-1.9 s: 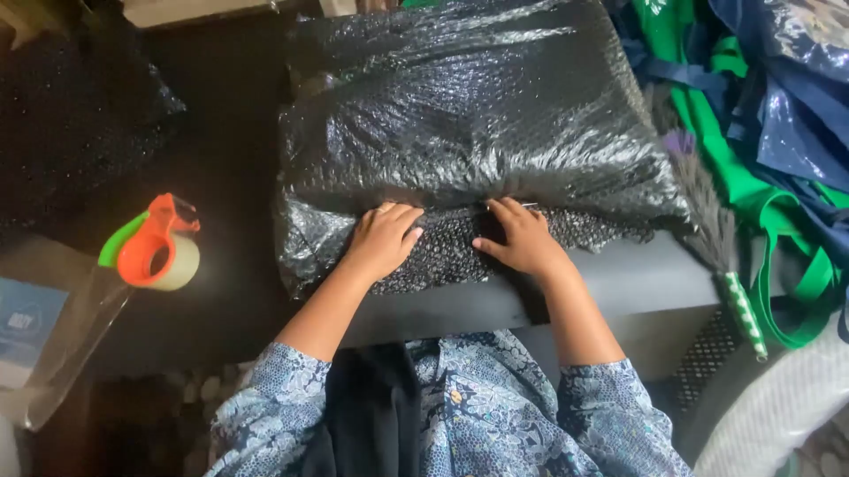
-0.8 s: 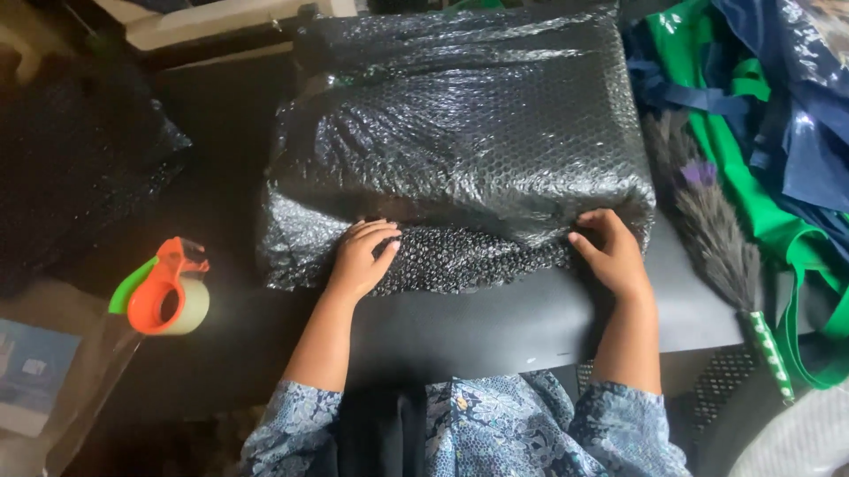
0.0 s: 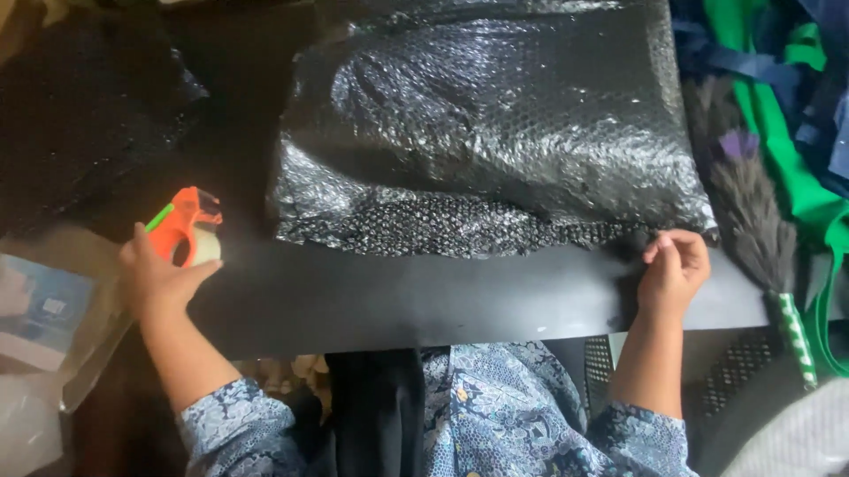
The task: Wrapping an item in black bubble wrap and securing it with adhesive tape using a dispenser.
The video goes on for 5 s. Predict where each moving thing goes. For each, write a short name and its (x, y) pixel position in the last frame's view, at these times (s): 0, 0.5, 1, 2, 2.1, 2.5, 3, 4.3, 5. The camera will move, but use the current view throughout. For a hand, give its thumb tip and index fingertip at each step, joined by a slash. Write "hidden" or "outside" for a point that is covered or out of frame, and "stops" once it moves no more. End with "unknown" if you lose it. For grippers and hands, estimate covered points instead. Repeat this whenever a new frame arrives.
orange and green tape dispenser: (186, 232) (261, 290) (457, 278) (456, 281) (455, 279) (460, 279) (463, 286) (479, 311) (487, 315)
black bubble wrap package: (488, 126) (496, 132) (492, 146) stops
left hand: (218, 262)/(137, 225) (281, 343)/(266, 286) (466, 324)/(438, 251) (463, 332)/(433, 277) (461, 330)/(446, 288) (466, 328)/(466, 292) (475, 334)/(468, 298) (473, 354)/(470, 326) (479, 354)/(471, 334)
right hand: (664, 237)/(663, 240) (648, 231)/(648, 234) (638, 243)/(643, 251) (481, 257)/(484, 272) (480, 254)/(484, 268) (487, 263)/(487, 275) (489, 298)/(503, 301) (547, 262)/(574, 263) (519, 277)/(538, 284)

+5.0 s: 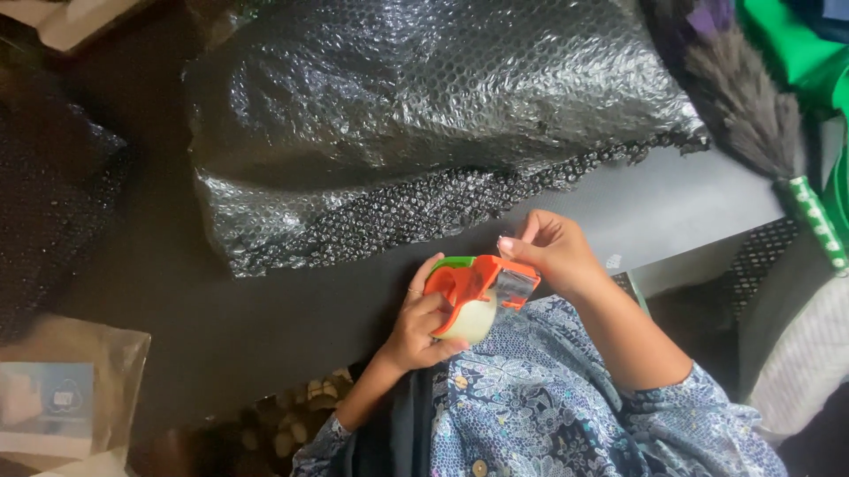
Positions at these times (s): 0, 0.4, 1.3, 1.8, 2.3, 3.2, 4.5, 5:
orange and green tape dispenser: (475, 295) (483, 297) (465, 252) (467, 257) (471, 264) (468, 263) (484, 280) (486, 286)
piece of clear tape: hidden (537, 254) (774, 234) (749, 225) (762, 234) stops
left hand: (473, 344)/(463, 322) (486, 347)/(472, 331) (465, 302)/(456, 258) (470, 309)/(462, 280) (472, 314)/(466, 283) (480, 317)/(462, 292) (498, 331)/(463, 311) (491, 334)/(476, 312)
right hand: (499, 245)/(522, 245) (534, 238)/(555, 251) (785, 224)/(782, 258) (755, 228)/(747, 259) (653, 232)/(705, 232) (506, 246)/(508, 250) (586, 332)/(616, 338) (547, 227)/(581, 216)

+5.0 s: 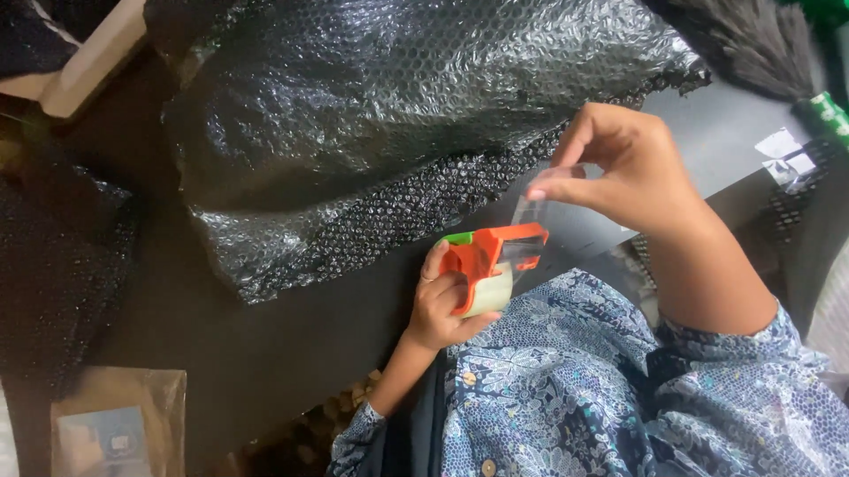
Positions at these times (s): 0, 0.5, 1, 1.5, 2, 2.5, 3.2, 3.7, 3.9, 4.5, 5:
orange and green tape dispenser: (488, 268) (485, 273) (486, 271) (485, 275) (475, 261) (474, 259) (468, 258) (484, 262) (483, 257) (479, 253) (475, 261)
piece of clear tape: hidden (542, 192) (727, 174) (724, 192) stops
left hand: (501, 316)/(483, 296) (497, 320)/(482, 300) (496, 323)/(482, 296) (492, 327)/(484, 298) (493, 315)/(475, 268) (494, 318)/(475, 263) (489, 323)/(479, 267) (510, 326)/(484, 267) (498, 326)/(483, 271) (488, 311)/(482, 291) (490, 331)/(475, 267)
right hand: (533, 194)/(567, 175) (539, 172)/(563, 171) (747, 182)/(758, 210) (711, 180)/(722, 212) (566, 223)/(640, 197) (495, 241)/(506, 232) (493, 274)/(515, 265) (521, 296)/(537, 302) (536, 280)/(561, 270) (487, 162)/(510, 161) (484, 224)/(513, 214)

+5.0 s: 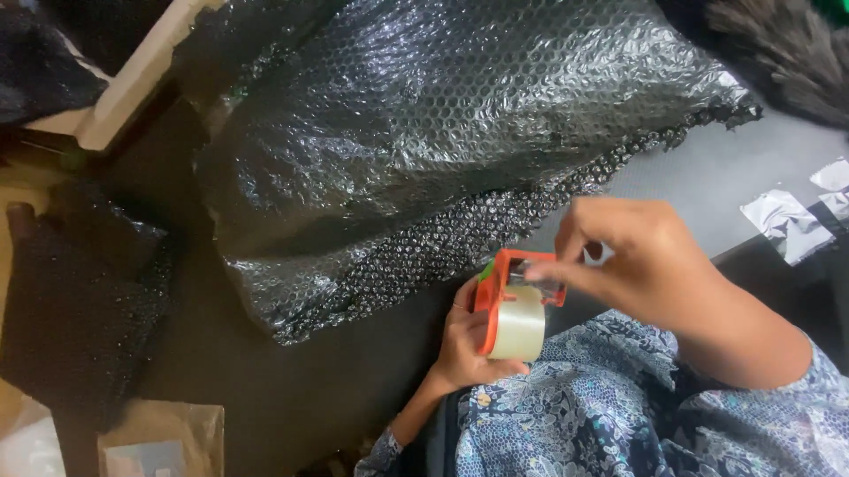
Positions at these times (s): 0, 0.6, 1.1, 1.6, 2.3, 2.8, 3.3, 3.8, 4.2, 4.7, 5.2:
orange and green tape dispenser: (515, 305) (520, 299) (517, 306) (523, 317) (523, 318) (522, 315) (520, 316) (524, 308) (530, 315) (520, 308) (521, 304)
piece of clear tape: hidden hidden (550, 236) (788, 274) (756, 271) (723, 266) stops
left hand: (535, 381)/(515, 311) (538, 389)/(520, 304) (530, 377)/(503, 306) (530, 377)/(489, 289) (532, 378)/(487, 290) (533, 381)/(518, 316) (552, 384)/(526, 316) (540, 368)/(516, 330) (558, 373)/(534, 339) (569, 376)/(538, 313) (556, 379)/(538, 339)
right hand: (531, 282)/(562, 273) (525, 208)/(548, 203) (537, 222)/(558, 223) (745, 248)/(763, 235) (731, 255)/(719, 196) (729, 232)/(781, 176) (547, 305)/(561, 267) (555, 288)/(560, 293) (570, 312)/(577, 316) (578, 341)/(599, 356) (584, 257)/(620, 249)

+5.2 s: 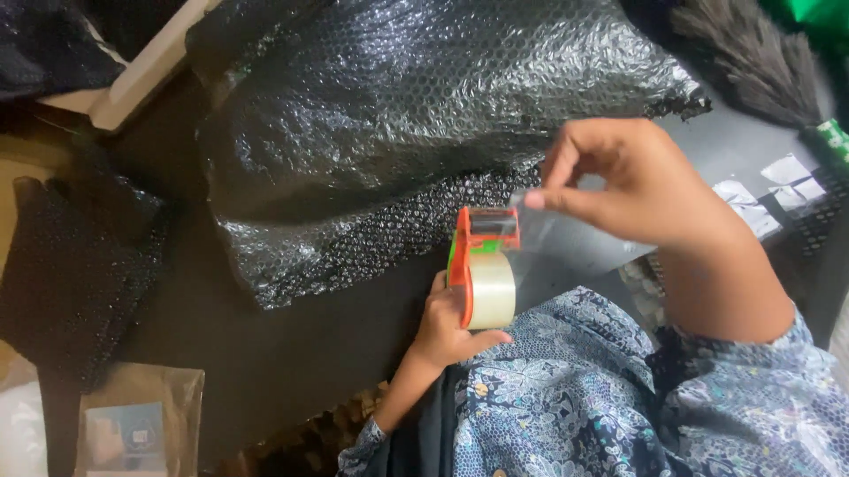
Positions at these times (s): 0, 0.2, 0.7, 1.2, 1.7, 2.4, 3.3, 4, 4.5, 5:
orange and green tape dispenser: (484, 268) (483, 273) (481, 276) (480, 285) (478, 282) (476, 281) (478, 284) (486, 289) (486, 273) (483, 269)
piece of clear tape: hidden hidden hidden (495, 220) (634, 258) (629, 251) stops
left hand: (510, 338)/(498, 302) (510, 348)/(489, 280) (507, 339)/(486, 278) (512, 340)/(487, 294) (509, 343)/(491, 302) (504, 346)/(486, 298) (492, 343)/(498, 304) (530, 362)/(481, 273) (515, 339)/(500, 292) (507, 349)/(490, 293)
right hand: (529, 205)/(560, 197) (503, 177)/(513, 169) (478, 192)/(495, 179) (496, 218)/(509, 202) (643, 264)/(650, 209) (631, 249)/(649, 198) (487, 258)/(497, 259) (513, 284)/(521, 297) (539, 249)/(571, 249) (495, 174)/(509, 160)

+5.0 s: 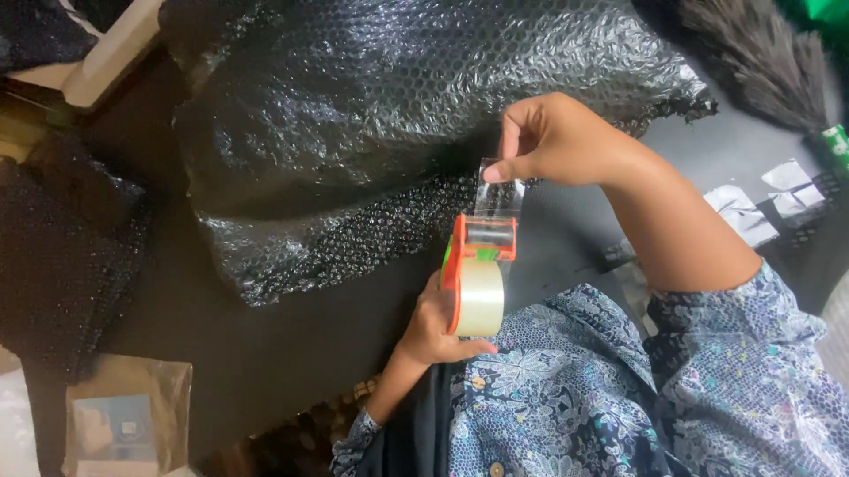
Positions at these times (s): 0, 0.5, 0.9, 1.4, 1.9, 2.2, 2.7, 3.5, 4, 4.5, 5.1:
orange and green tape dispenser: (478, 274) (478, 278) (480, 289) (478, 289) (476, 291) (477, 290) (470, 296) (465, 293) (507, 335) (505, 348) (495, 353)
piece of clear tape: hidden hidden (517, 224) (602, 278) (577, 279) (576, 276) (575, 278) (572, 283) (572, 283) hidden hidden
left hand: (501, 356)/(485, 299) (503, 352)/(487, 295) (499, 359)/(479, 287) (495, 355)/(484, 310) (503, 355)/(486, 306) (503, 356)/(485, 298) (478, 357)/(494, 327) (477, 359)/(489, 319) (505, 423)/(500, 378) (505, 439)/(487, 394) (504, 423)/(472, 393)
right hand: (492, 179)/(507, 164) (485, 205)/(499, 195) (523, 220)/(539, 215) (608, 281)/(612, 266) (576, 288)/(577, 246) (582, 283)/(592, 233) (510, 269)/(527, 238) (481, 298)/(492, 305) (559, 358)/(583, 356) (566, 243)/(588, 245) (508, 273)/(538, 265)

